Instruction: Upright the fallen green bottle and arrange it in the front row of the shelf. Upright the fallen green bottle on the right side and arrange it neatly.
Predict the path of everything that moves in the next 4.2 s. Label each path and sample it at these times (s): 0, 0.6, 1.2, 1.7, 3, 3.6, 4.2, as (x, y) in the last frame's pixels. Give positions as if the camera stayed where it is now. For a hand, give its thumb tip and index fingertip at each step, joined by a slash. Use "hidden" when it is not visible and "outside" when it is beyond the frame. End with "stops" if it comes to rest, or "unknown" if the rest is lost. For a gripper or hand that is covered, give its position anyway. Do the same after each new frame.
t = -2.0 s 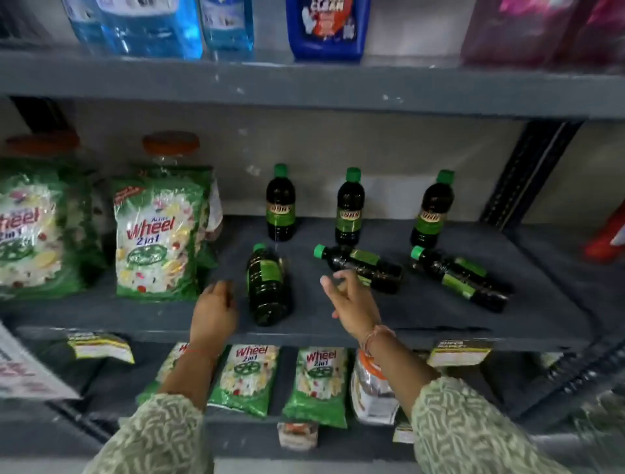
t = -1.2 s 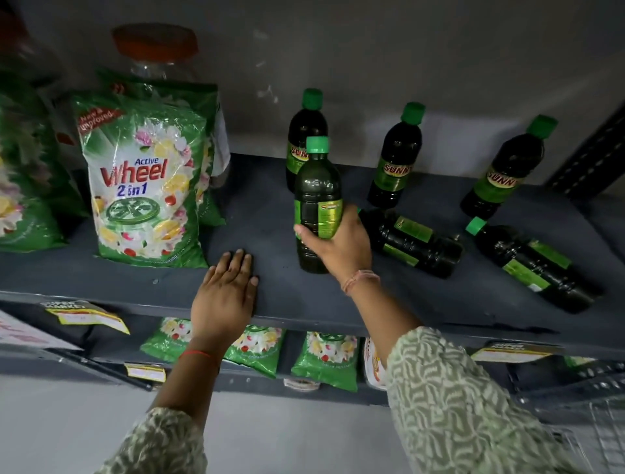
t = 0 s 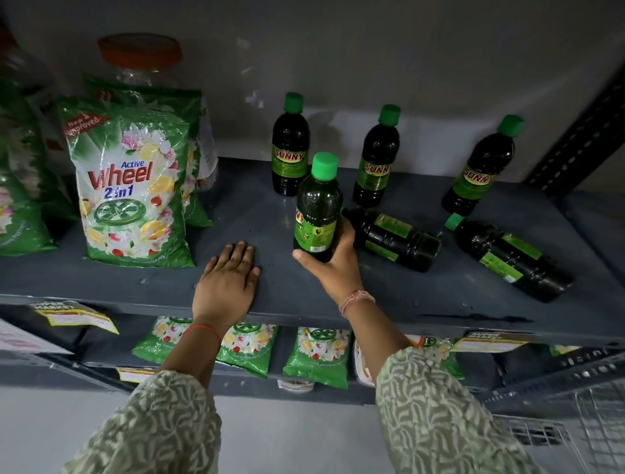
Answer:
dark Sunny bottle with green cap: (317, 209) (320, 208) (318, 209) (318, 209) (320, 258) stops
dark Sunny bottle with green cap: (391, 238) (391, 238) (391, 238) (391, 238) (375, 235) (390, 208) (386, 207)
left hand: (255, 265)/(248, 243) (255, 269)/(250, 244) (255, 266)/(250, 244) (254, 267)/(249, 243) (275, 267)/(265, 243) stops
right hand: (292, 255)/(331, 220) (303, 249)/(329, 223) (303, 260)/(327, 228) (296, 259)/(327, 229) (363, 255)/(386, 223) (355, 225)/(406, 216) (362, 248)/(398, 227)

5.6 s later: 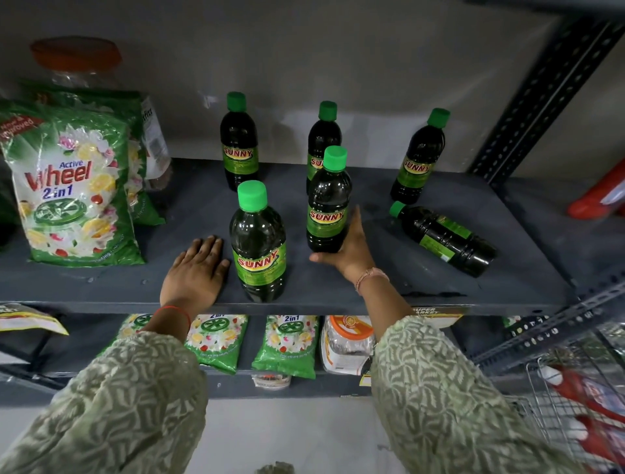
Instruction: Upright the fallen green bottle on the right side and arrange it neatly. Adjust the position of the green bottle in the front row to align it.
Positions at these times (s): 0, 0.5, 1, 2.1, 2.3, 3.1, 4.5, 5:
dark Sunny bottle with green cap: (328, 202) (330, 204) (336, 241) (333, 246) stops
dark Sunny bottle with green cap: (444, 238) (444, 238) (444, 238) (436, 231) (430, 234) (412, 204) (392, 203) (389, 204)
right hand: (301, 257)/(346, 209) (312, 253)/(330, 227) (317, 292)/(335, 265) (410, 249)/(439, 211) (410, 248)/(433, 216) (375, 222)/(428, 213) (366, 246)/(409, 210) (370, 251)/(396, 221)

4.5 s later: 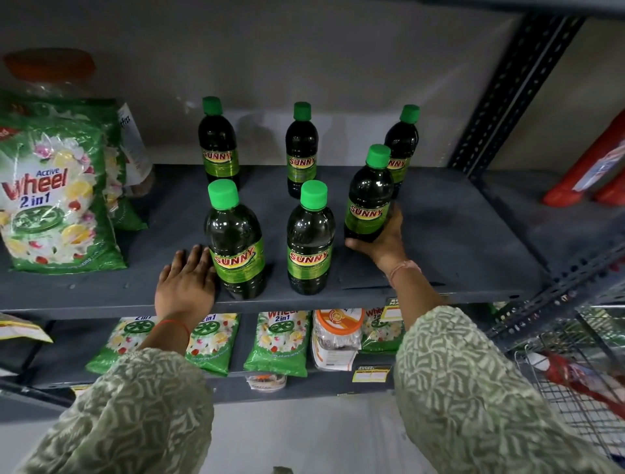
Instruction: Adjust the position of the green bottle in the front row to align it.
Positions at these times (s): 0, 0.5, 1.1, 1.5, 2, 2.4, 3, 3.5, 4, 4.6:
dark Sunny bottle with green cap: (234, 242) (234, 242) (234, 242) (234, 242) (234, 242) (234, 242) (234, 242) (235, 244) (198, 241) (189, 239)
dark Sunny bottle with green cap: (310, 240) (310, 240) (310, 240) (310, 240) (310, 240) (309, 238) (324, 240) (328, 237) (324, 239) (321, 241)
dark Sunny bottle with green cap: (369, 197) (366, 199) (371, 221) (378, 240) (378, 240) (393, 244) (449, 246) stops
left hand: (209, 267)/(205, 244) (210, 267)/(206, 243) (211, 267)/(205, 245) (210, 269)/(205, 246) (288, 306)/(273, 297) (325, 288)/(299, 273) (342, 291)/(312, 269) (268, 288)/(214, 263) (233, 285)/(200, 270) (226, 286)/(191, 265)
right hand: (345, 241)/(387, 204) (350, 245)/(375, 216) (351, 266)/(373, 246) (354, 285)/(381, 266) (346, 290)/(384, 253) (367, 290)/(396, 262) (413, 293)/(453, 263) (312, 294)/(336, 252) (304, 290)/(331, 254) (301, 292)/(327, 263)

